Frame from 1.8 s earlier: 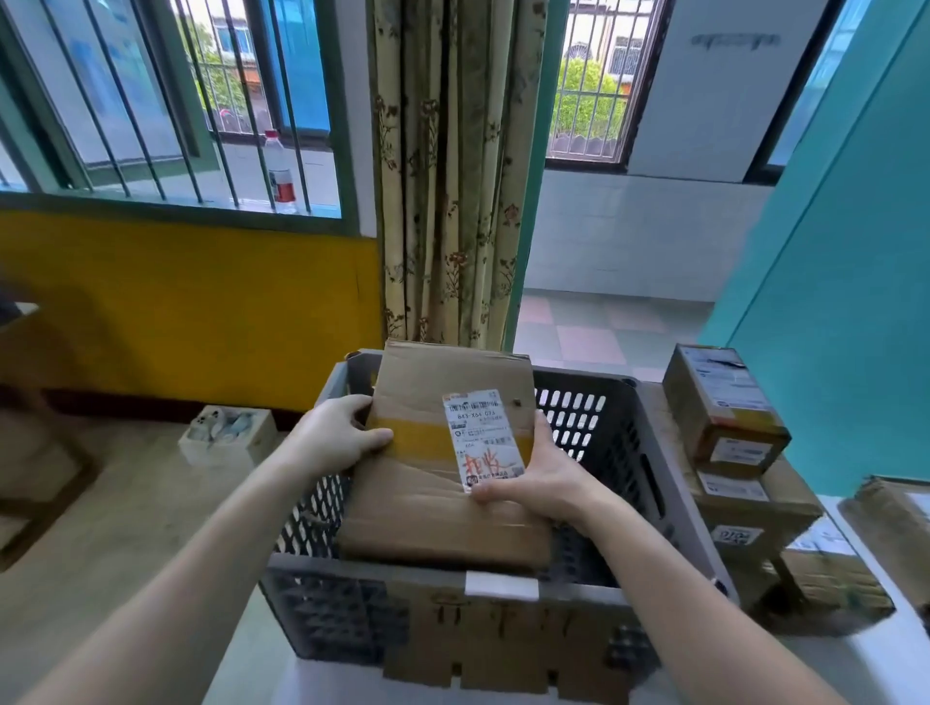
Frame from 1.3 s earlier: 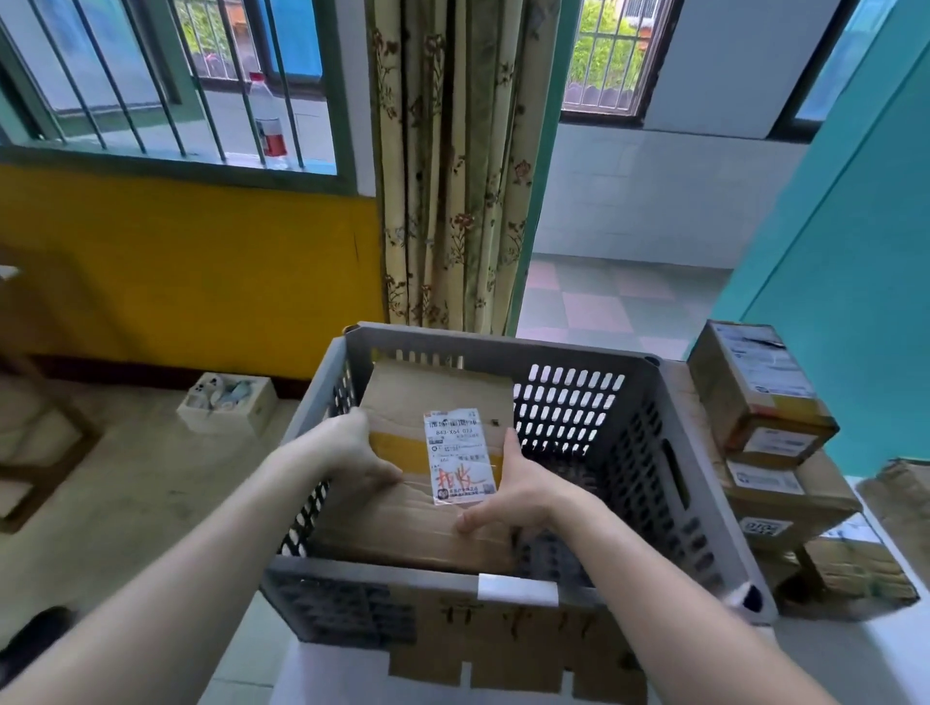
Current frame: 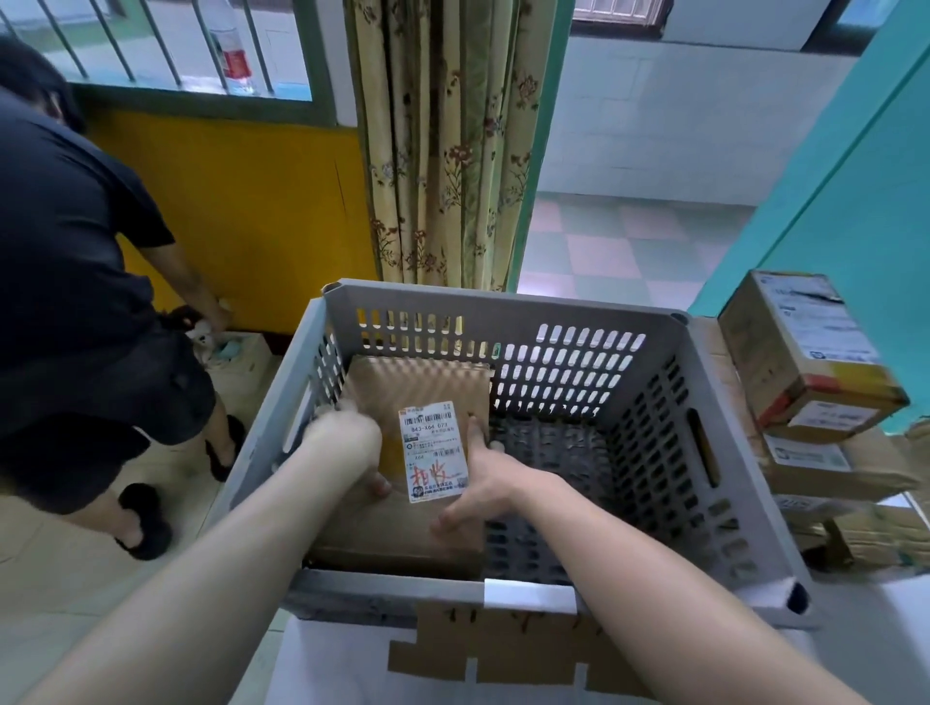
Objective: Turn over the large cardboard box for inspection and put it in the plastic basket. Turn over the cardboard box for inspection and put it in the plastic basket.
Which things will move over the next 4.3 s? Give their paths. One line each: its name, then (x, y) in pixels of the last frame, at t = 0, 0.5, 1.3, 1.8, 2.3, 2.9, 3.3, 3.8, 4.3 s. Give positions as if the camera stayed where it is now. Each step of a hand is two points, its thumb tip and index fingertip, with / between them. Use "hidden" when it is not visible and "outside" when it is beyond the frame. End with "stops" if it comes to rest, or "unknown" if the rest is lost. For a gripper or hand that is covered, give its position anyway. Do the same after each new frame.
large cardboard box with yellow tape: (407, 462) (400, 457) (431, 437) stops
cardboard box with green leaf tape: (879, 541) (879, 541) (879, 541) (879, 541) (888, 496) (902, 487) outside outside outside
left hand: (391, 485)/(357, 421) (453, 405)/(418, 381) outside outside (883, 534)/(816, 508) (896, 528)/(837, 512) outside outside outside
right hand: (432, 525)/(479, 410) (488, 442)/(535, 364) outside outside outside outside/(921, 527) outside outside outside

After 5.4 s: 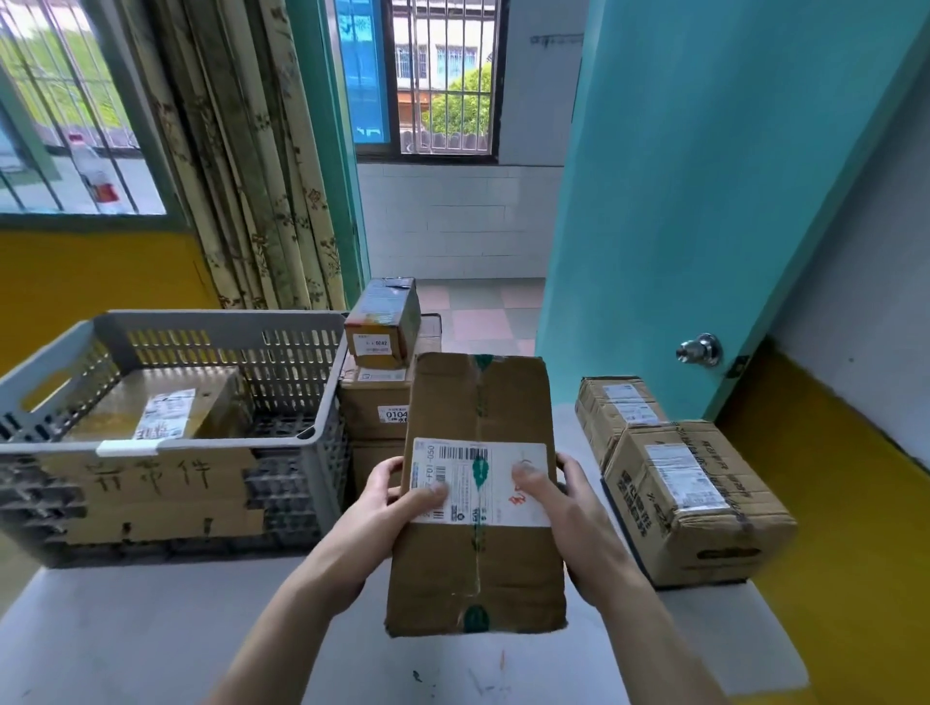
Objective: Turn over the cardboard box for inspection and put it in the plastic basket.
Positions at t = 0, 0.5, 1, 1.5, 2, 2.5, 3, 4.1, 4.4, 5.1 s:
cardboard box with green leaf tape: (478, 491) (450, 508) (377, 531) (354, 560) (352, 549) (353, 544) (365, 544) (371, 494) (389, 482) (377, 461)
left hand: (454, 476)/(422, 450) (417, 448)/(391, 423) (347, 436)/(345, 419) (334, 439)/(336, 428) (322, 423)/(338, 437) (357, 451)/(328, 409) (355, 450)/(337, 406) (341, 469)/(334, 410) (349, 461)/(349, 413) (342, 449)/(354, 418)
right hand: (515, 466)/(526, 452) (483, 444)/(497, 430) (416, 424)/(448, 421) (415, 437)/(429, 453) (399, 469)/(422, 453) (421, 447)/(435, 441) (410, 437)/(428, 441) (392, 465)/(407, 466) (425, 446)/(414, 458) (415, 459)/(405, 462)

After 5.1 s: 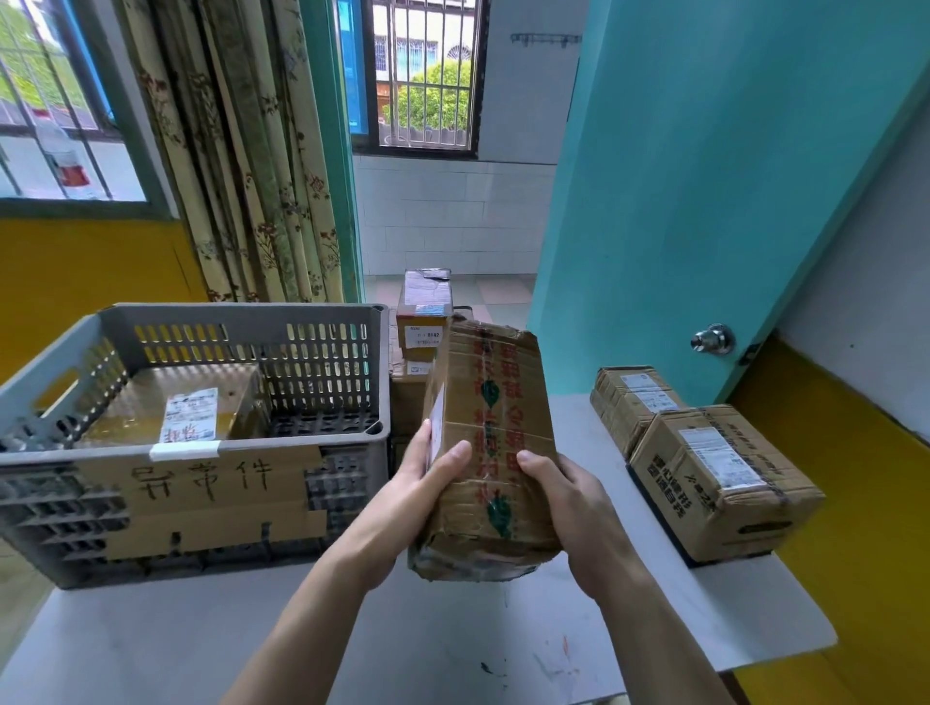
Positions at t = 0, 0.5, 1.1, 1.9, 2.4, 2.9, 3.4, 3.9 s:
cardboard box with green leaf tape: (487, 451) (482, 437) (499, 417) (500, 414) (496, 403) (504, 402) (500, 412) (497, 427)
left hand: (470, 439)/(442, 410) (467, 450)/(432, 418) (482, 455)/(449, 394) (482, 450)/(440, 385) (530, 455)/(439, 398) (489, 450)/(437, 404) (479, 443)/(443, 415) (475, 428)/(438, 415)
right hand: (525, 447)/(508, 451) (516, 464)/(508, 435) (533, 458)/(526, 427) (536, 466)/(539, 428) (509, 500)/(554, 428) (563, 466)/(558, 455) (555, 479)/(536, 465) (544, 477)/(534, 452)

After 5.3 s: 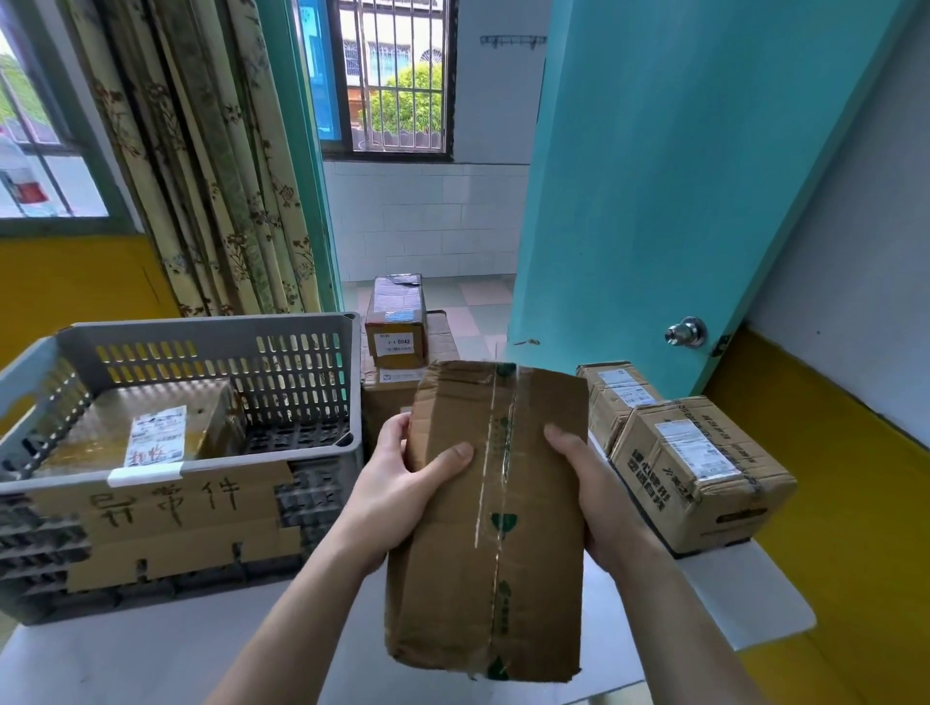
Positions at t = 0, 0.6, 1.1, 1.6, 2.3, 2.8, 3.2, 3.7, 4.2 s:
cardboard box with green leaf tape: (491, 517) (474, 544) (480, 534) (480, 524) (486, 527) (492, 498) (489, 487) (485, 462) (481, 446)
left hand: (465, 445)/(431, 412) (460, 436)/(424, 412) (436, 403)/(427, 418) (500, 440)/(415, 401) (486, 464)/(436, 398) (463, 446)/(408, 397) (466, 470)/(426, 410) (450, 442)/(420, 408) (460, 478)/(417, 417)
right hand: (539, 429)/(530, 423) (541, 416)/(525, 415) (527, 442)/(528, 417) (535, 422)/(544, 407) (545, 415)/(529, 421) (527, 438)/(511, 444) (525, 429)/(511, 425) (521, 466)/(498, 452) (520, 451)/(497, 446)

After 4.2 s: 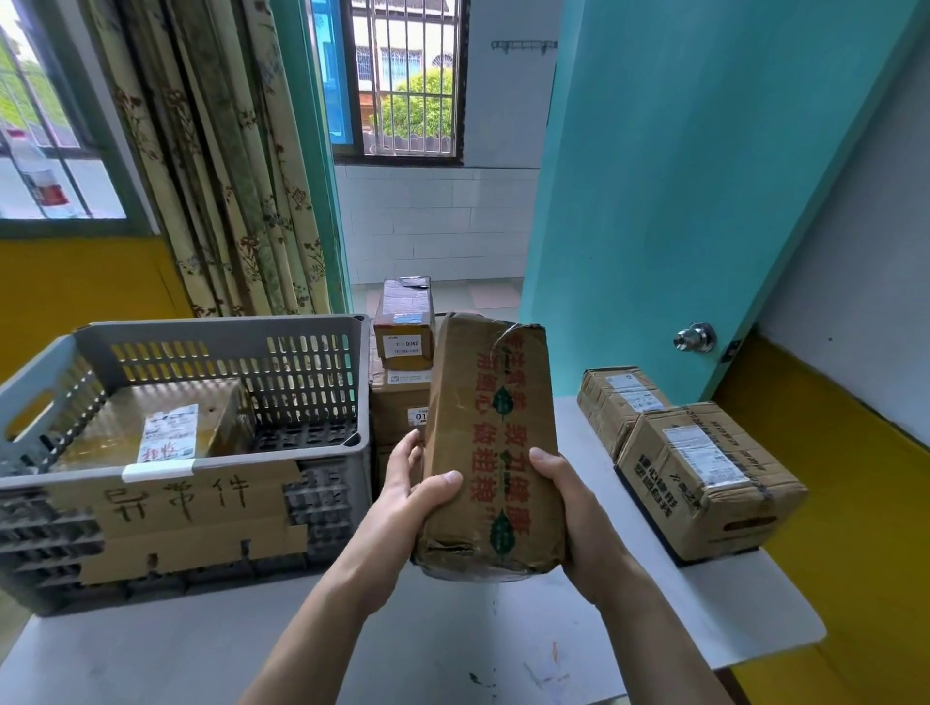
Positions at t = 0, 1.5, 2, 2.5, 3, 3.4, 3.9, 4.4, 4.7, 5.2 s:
cardboard box with green leaf tape: (490, 445) (472, 421) (474, 412) (488, 410) (502, 416) (504, 421) (520, 421) (546, 411) (558, 409) (538, 420)
left hand: (468, 475)/(426, 415) (435, 457)/(419, 420) (487, 447)/(405, 409) (455, 437)/(425, 417) (450, 408)/(451, 402) (469, 440)/(460, 403) (490, 450)/(468, 392) (501, 448)/(476, 369) (519, 487)/(492, 369) (492, 473)/(466, 389)
right hand: (528, 450)/(505, 445) (510, 469)/(526, 427) (498, 478)/(516, 434) (548, 453)/(553, 433) (543, 467)/(569, 412) (543, 462)/(566, 414) (554, 448)/(590, 393) (573, 438)/(607, 385) (599, 442)/(620, 391) (567, 452)/(608, 401)

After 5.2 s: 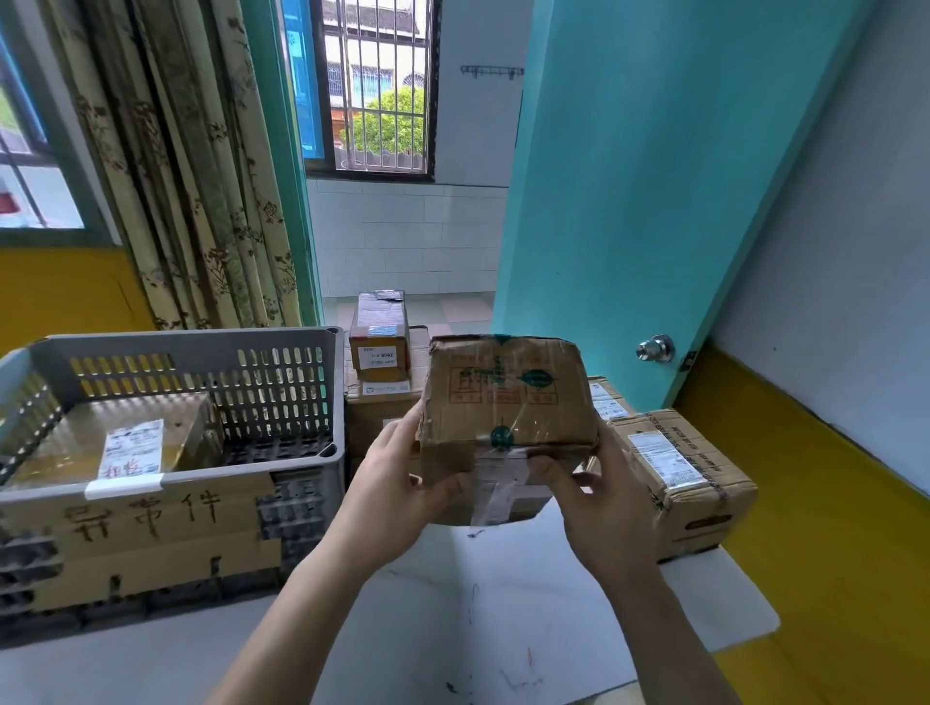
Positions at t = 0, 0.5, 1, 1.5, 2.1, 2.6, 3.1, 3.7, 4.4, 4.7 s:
cardboard box with green leaf tape: (507, 426) (490, 451) (478, 443) (487, 416) (487, 416) (482, 429) (489, 435) (501, 409) (531, 311) (527, 309)
left hand: (465, 477)/(438, 398) (445, 451)/(420, 415) (438, 455)/(412, 404) (445, 460)/(420, 402) (451, 446)/(433, 402) (441, 439)/(427, 392) (453, 433)/(439, 407) (465, 411)/(441, 384) (494, 353)/(456, 312) (479, 336)/(450, 288)
right hand: (535, 455)/(572, 407) (510, 467)/(567, 397) (515, 454)/(553, 400) (539, 436)/(555, 410) (528, 475)/(550, 416) (523, 447)/(542, 405) (530, 437)/(543, 407) (524, 461)/(571, 386) (546, 390)/(589, 318) (558, 342)/(582, 311)

